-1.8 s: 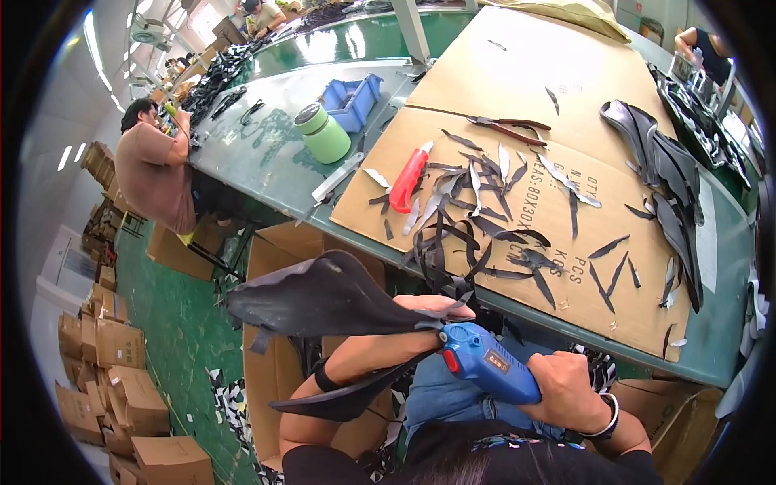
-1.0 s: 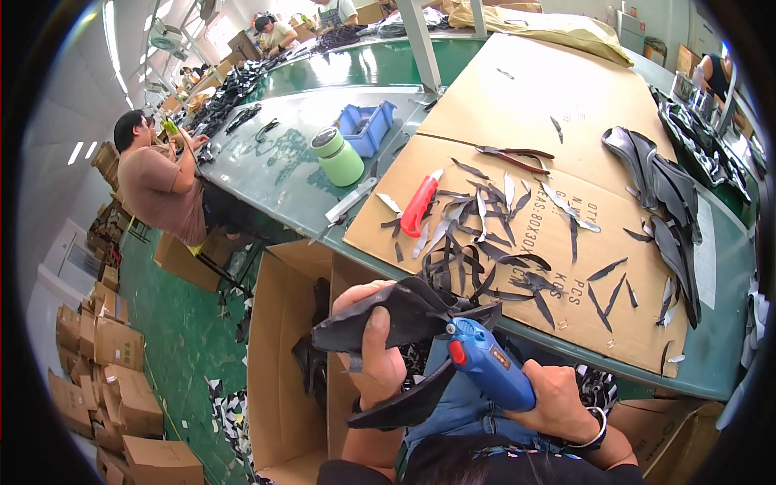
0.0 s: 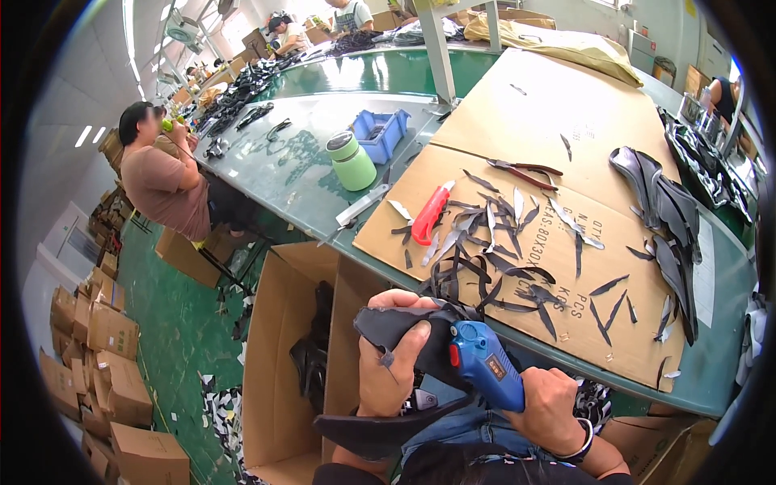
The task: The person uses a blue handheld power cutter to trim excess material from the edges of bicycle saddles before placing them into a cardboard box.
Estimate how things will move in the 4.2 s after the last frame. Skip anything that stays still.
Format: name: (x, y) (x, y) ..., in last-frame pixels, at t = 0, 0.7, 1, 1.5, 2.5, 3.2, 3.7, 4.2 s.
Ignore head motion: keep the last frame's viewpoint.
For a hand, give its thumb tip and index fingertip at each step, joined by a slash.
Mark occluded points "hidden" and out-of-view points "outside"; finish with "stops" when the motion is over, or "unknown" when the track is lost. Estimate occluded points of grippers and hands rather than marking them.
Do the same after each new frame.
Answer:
blue handheld power cutter: (487, 365) (481, 374) (498, 356) (554, 295) (491, 374) (574, 356) (642, 379) (558, 361)
dark gray saddle cover: (406, 339) (425, 342) (447, 369) (467, 357) (386, 329) hidden hidden hidden
dark gray saddle cover: (678, 281) (678, 281) (678, 281) (678, 281) (678, 281) (678, 281) (668, 275) (539, 286)
left hand: (424, 324)/(412, 297) (441, 348)/(463, 318) (465, 384)/(477, 341) (476, 371)/(480, 330) (390, 338)/(390, 331) (579, 280)/(579, 277) (659, 267)/(657, 268) (486, 316)/(532, 298)
right hand: (503, 406)/(524, 392) (496, 411)/(518, 397) (504, 397)/(525, 377) (521, 352)/(542, 331) (503, 408)/(525, 395) (550, 395)/(581, 390) (605, 401)/(622, 390) (536, 408)/(569, 394)

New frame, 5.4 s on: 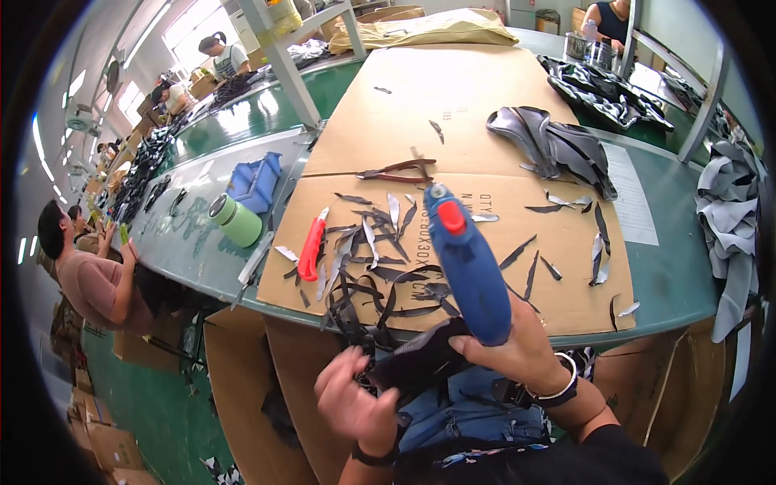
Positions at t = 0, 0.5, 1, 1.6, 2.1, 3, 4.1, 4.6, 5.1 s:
blue handheld power cutter: (468, 264) (438, 332) (424, 375) (430, 372) (429, 372) (429, 375) (416, 386) (404, 396) (425, 381)
dark gray saddle cover: (418, 358) (325, 368) (312, 382) (291, 386) (297, 385) (279, 351) (338, 370) (304, 364) (309, 398)
left hand: (397, 387)/(371, 371) (316, 370)/(345, 324) (304, 388)/(308, 339) (310, 371)/(324, 337) (316, 368)/(308, 340) (349, 358)/(347, 339) (390, 341)/(382, 329) (313, 369)/(338, 332) (320, 372)/(308, 347)
right hand: (455, 346)/(463, 301) (435, 397)/(459, 358) (429, 427)/(465, 393) (456, 406)/(474, 389) (443, 414)/(473, 387) (447, 412)/(474, 388) (425, 439)/(459, 406) (434, 439)/(436, 404) (441, 426)/(469, 393)

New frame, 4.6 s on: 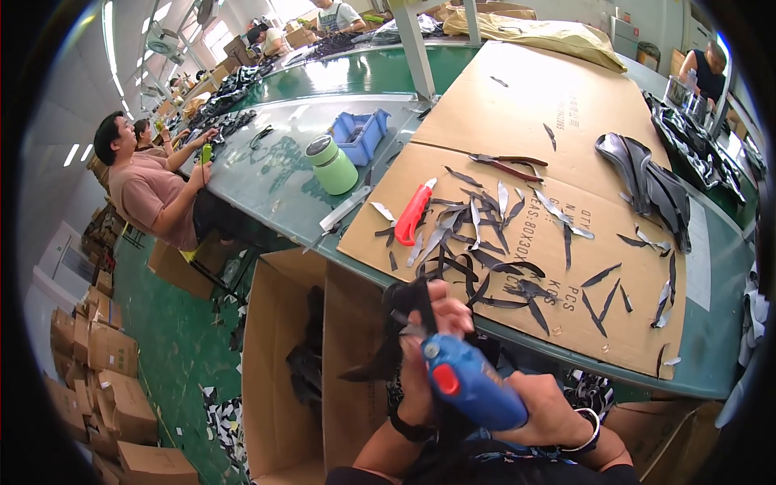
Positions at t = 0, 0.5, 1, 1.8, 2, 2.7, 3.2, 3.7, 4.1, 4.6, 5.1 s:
blue handheld power cutter: (474, 382) (495, 373) (499, 371) (492, 383) (483, 385) (487, 371) (480, 376) (485, 367) (478, 377) (506, 332) (528, 304)
dark gray saddle cover: (403, 325) (392, 364) (372, 370) (333, 323) (342, 326) (382, 335) (384, 355) (398, 344) (410, 345) (476, 388) (427, 328)
left hand: (411, 333)/(441, 301) (414, 337)/(406, 308) (435, 345)/(437, 318) (448, 353)/(460, 337) (457, 354)/(470, 341) (386, 326)/(365, 295) (408, 343)/(383, 316) (428, 336)/(412, 308) (437, 345)/(447, 314) (484, 408)/(501, 365) (439, 351)/(446, 323)
right hand: (486, 431)/(502, 397) (493, 421)/(531, 395) (499, 420)/(534, 394) (517, 420)/(535, 398) (511, 421)/(527, 399) (488, 417)/(523, 392) (477, 428)/(516, 400) (503, 404)/(523, 391) (500, 410)/(517, 394) (504, 388)/(521, 360) (508, 365)/(530, 338)

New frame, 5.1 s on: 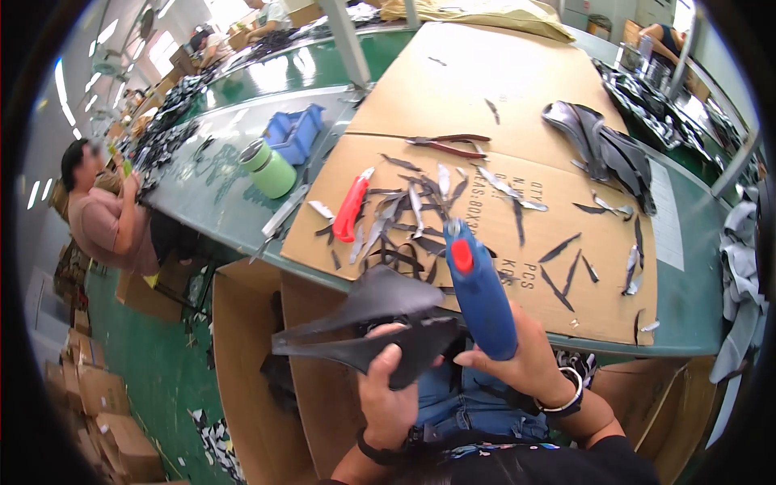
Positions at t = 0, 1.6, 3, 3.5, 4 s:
blue handheld power cutter: (480, 291) (499, 326) (632, 266) (507, 330) (467, 365)
dark gray saddle cover: (382, 325) (266, 392) hidden hidden hidden
dark gray saddle cover: (599, 148) (599, 148) (572, 273) (439, 301) (407, 307)
left hand: (391, 351)/(397, 320) (336, 326)/(337, 324) (507, 359)/(516, 328) (373, 316)/(428, 291) (394, 397)/(393, 313)
right hand: (467, 357)/(488, 326) (484, 374)/(517, 349) (593, 308)/(601, 292) (491, 380)/(529, 357) (462, 416)/(503, 389)

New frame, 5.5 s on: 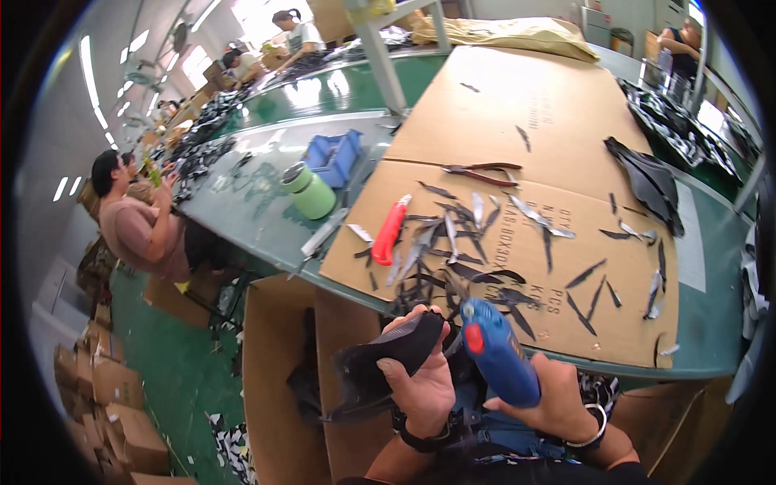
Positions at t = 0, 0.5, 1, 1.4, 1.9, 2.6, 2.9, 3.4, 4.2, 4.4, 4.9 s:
blue handheld power cutter: (500, 353) (481, 375) (492, 374) (490, 375) (487, 376) (490, 378) (482, 386) (480, 386) (487, 371) (489, 372) (490, 377)
dark gray saddle cover: (388, 358) (375, 369) (347, 358) (355, 354) (356, 358) (337, 322) (363, 314) (388, 349) (369, 368) (367, 371) (361, 383)
left hand: (374, 366)/(395, 315) (378, 380)/(388, 326) (377, 352)/(397, 318) (401, 347)/(404, 322) (394, 350)/(385, 322) (423, 350)/(426, 329) (433, 354)/(439, 328) (461, 345)/(457, 329) (384, 338)/(380, 310) (394, 348)/(388, 315) (416, 351)/(412, 319)
right hand: (491, 408)/(522, 378) (476, 428)/(516, 398) (504, 411)/(528, 392) (505, 411)/(527, 395) (489, 422)/(525, 396) (508, 415)/(529, 396) (490, 429)/(522, 403) (476, 444)/(505, 413) (485, 425)/(522, 395) (492, 418)/(527, 391) (492, 424)/(528, 397)

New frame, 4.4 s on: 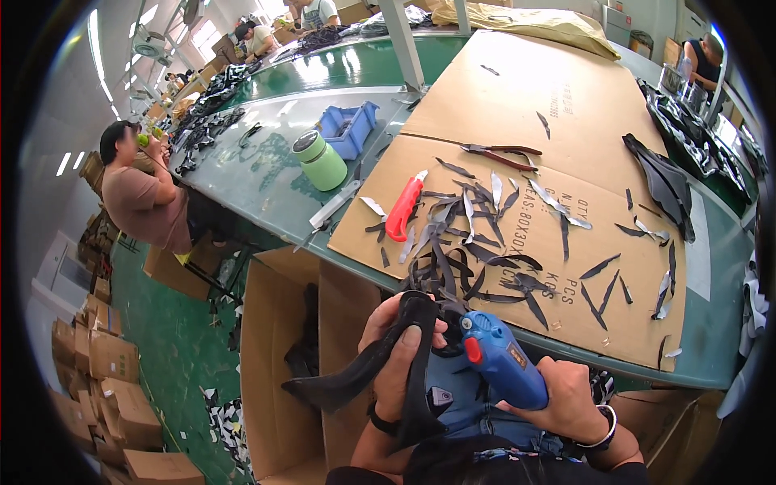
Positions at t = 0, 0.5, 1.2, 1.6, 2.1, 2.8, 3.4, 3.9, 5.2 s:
blue handheld power cutter: (502, 360) (504, 365) (501, 376) (490, 378) (490, 371) (483, 374) (487, 368) (483, 376) (490, 361)
dark gray saddle cover: (390, 354) (380, 368) (340, 306) (362, 305) (380, 321) (386, 357) (397, 344) (427, 349) (365, 321)
left hand: (412, 329)/(406, 293) (434, 334)/(431, 299) (437, 351)/(452, 332) (456, 353)/(469, 326) (392, 309)/(374, 276) (418, 342)/(390, 309) (438, 340)/(425, 305) (454, 369)/(468, 327) (404, 339)/(408, 336)
right hand: (501, 409)/(538, 383) (501, 415)/(540, 389) (529, 415)/(545, 392) (504, 418)/(531, 395) (499, 412)/(527, 390) (481, 424)/(515, 400) (507, 402)/(527, 393) (513, 406)/(526, 391) (507, 395)/(528, 385)

